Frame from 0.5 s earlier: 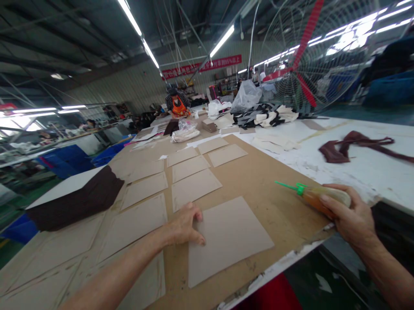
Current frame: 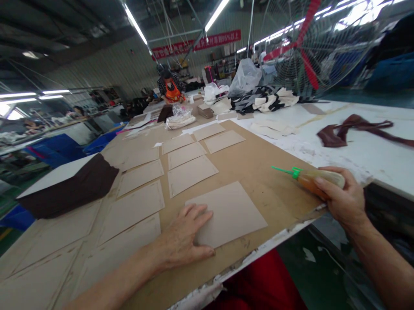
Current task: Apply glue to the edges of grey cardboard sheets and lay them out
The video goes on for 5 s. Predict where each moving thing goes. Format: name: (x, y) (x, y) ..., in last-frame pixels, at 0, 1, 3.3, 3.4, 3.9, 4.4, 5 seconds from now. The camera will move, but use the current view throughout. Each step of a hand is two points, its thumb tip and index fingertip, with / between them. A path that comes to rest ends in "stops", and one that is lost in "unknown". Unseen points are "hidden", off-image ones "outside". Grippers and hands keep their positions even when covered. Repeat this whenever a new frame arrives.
glue bottle with green nozzle: (317, 182) (316, 181) (317, 183) (315, 194) (286, 222) (293, 225) (303, 217)
grey cardboard sheet: (225, 213) (221, 203) (218, 205) (219, 204) (218, 204) (217, 203) (218, 198)
left hand: (212, 256)/(213, 216) (194, 227)/(204, 219) (179, 245)/(196, 220) (176, 243)/(194, 220) (177, 240)/(194, 220) (188, 251)/(197, 213) (198, 223)/(206, 213)
right hand: (313, 179)/(320, 172) (313, 178)/(319, 173) (315, 177)/(320, 172) (311, 183)/(303, 179) (282, 209)/(268, 203) (294, 211)/(270, 203) (302, 202)/(281, 197)

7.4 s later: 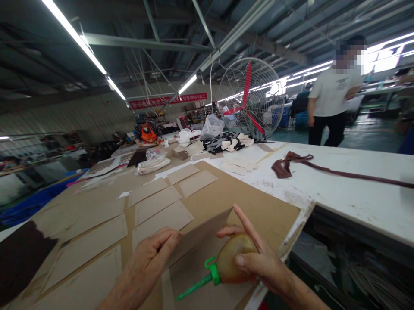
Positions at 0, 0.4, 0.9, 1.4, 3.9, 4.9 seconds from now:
glue bottle with green nozzle: (234, 260) (232, 257) (231, 256) (236, 247) hidden (291, 241)
grey cardboard sheet: (202, 234) (201, 232) (201, 231) (203, 227) (199, 248) (219, 241)
left hand: (181, 236)/(180, 252) (181, 234)/(178, 251) (180, 234)/(181, 248) (186, 233)/(187, 248) (163, 283)/(168, 233) (187, 232)/(181, 242)
right hand: (240, 259)/(237, 209) (237, 257)/(236, 208) (237, 258)/(236, 208) (242, 245)/(239, 205) unknown

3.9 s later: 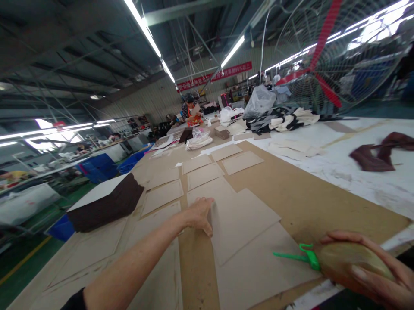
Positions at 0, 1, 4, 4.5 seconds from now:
glue bottle with green nozzle: hidden (386, 255) outside outside
grey cardboard sheet: (243, 220) (270, 222) (309, 214) (303, 226)
left hand: (212, 237)/(214, 201) (236, 204)/(229, 211) unknown

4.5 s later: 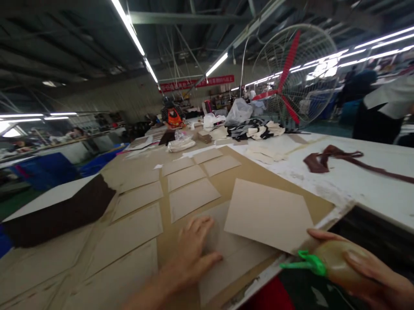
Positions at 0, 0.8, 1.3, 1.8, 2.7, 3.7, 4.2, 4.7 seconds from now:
glue bottle with green nozzle: (343, 265) (338, 259) (263, 257) (247, 281) (232, 225) (234, 234) (239, 231) (249, 215)
grey cardboard sheet: (270, 215) (244, 261) (240, 258) (236, 258) (244, 253) (246, 254) (246, 254) (243, 255)
left hand: (221, 261)/(216, 223) (248, 285)/(264, 296) (250, 281)/(273, 301) (247, 278)/(275, 303) (251, 277)/outside stops
right hand: (348, 248)/(320, 231) (331, 245)/(316, 237) (260, 261)/(256, 239) (243, 290)/(237, 263) (226, 232)/(229, 218) (231, 243)/(231, 229) (233, 236)/(233, 223) (242, 220)/(244, 210)

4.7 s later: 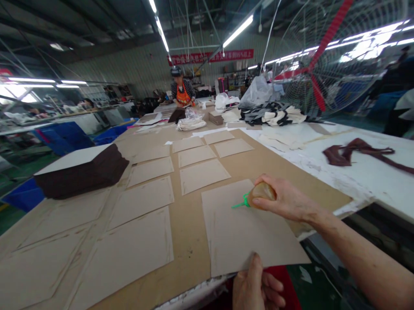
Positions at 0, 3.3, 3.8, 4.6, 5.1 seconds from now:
glue bottle with green nozzle: (261, 196) (310, 197) (318, 205) (319, 209) (371, 252)
right hand: (254, 200)/(257, 191) (302, 200)/(304, 187) (310, 210)/(309, 196) (312, 216)/(310, 200) (357, 258)/(345, 232)

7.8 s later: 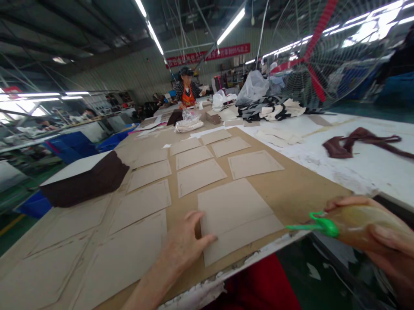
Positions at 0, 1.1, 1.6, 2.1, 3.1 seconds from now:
glue bottle with green nozzle: hidden (282, 200) (322, 259) (281, 241) (240, 262)
grey cardboard sheet: (234, 207) (235, 206) (240, 223) (246, 246) (242, 230)

